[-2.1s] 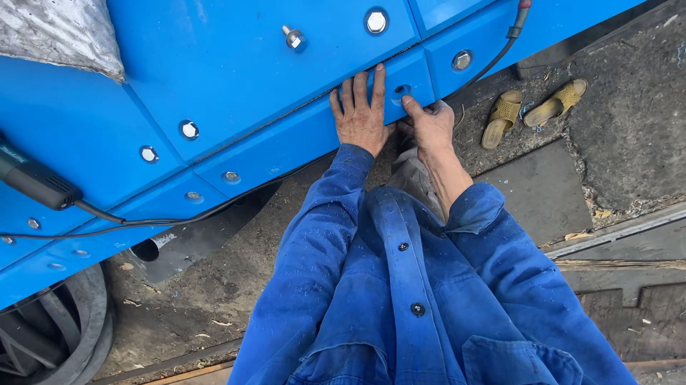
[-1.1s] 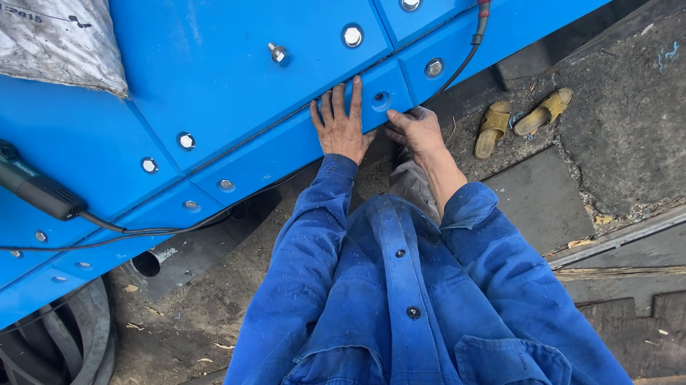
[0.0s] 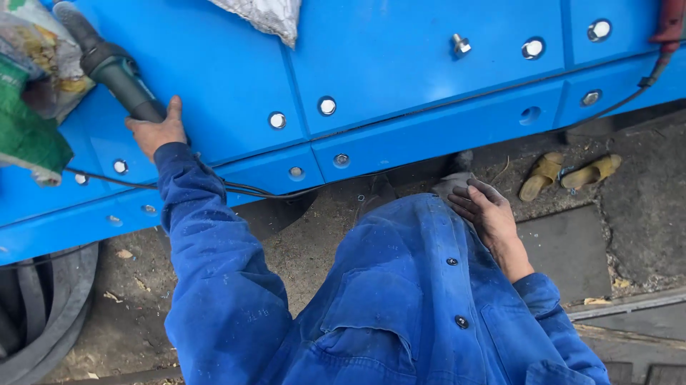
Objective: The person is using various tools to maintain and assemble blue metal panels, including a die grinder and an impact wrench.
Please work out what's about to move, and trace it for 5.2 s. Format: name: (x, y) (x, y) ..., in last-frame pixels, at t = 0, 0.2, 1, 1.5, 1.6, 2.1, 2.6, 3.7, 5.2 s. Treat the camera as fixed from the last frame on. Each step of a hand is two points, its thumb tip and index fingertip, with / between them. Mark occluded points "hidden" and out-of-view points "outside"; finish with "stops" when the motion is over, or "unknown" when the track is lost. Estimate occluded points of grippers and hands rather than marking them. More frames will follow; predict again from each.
green and black Makita die grinder: (118, 75) (95, 89) (579, 226) (528, 255) (503, 254) (461, 275) (461, 250) (456, 246) (458, 243)
left hand: (178, 101)/(125, 120) (145, 106)/(131, 116) (528, 297)/(507, 245) (514, 319)/(493, 268) (500, 318)/(481, 277) (465, 309)/(472, 290) (462, 274)/(482, 271) (460, 263)/(483, 264) (460, 263)/(479, 259)
right hand: (473, 188)/(470, 180) (473, 195)/(471, 184) (573, 245)/(597, 189) (529, 273)/(566, 182) (499, 260)/(530, 183) (445, 199)/(444, 198) (434, 178)/(440, 176) stops

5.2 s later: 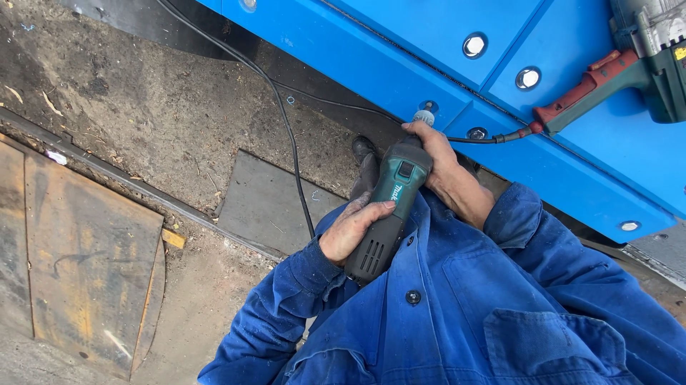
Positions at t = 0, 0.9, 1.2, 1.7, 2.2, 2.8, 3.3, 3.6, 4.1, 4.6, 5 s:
left hand: (387, 204)/(395, 211) (386, 204)/(397, 198) stops

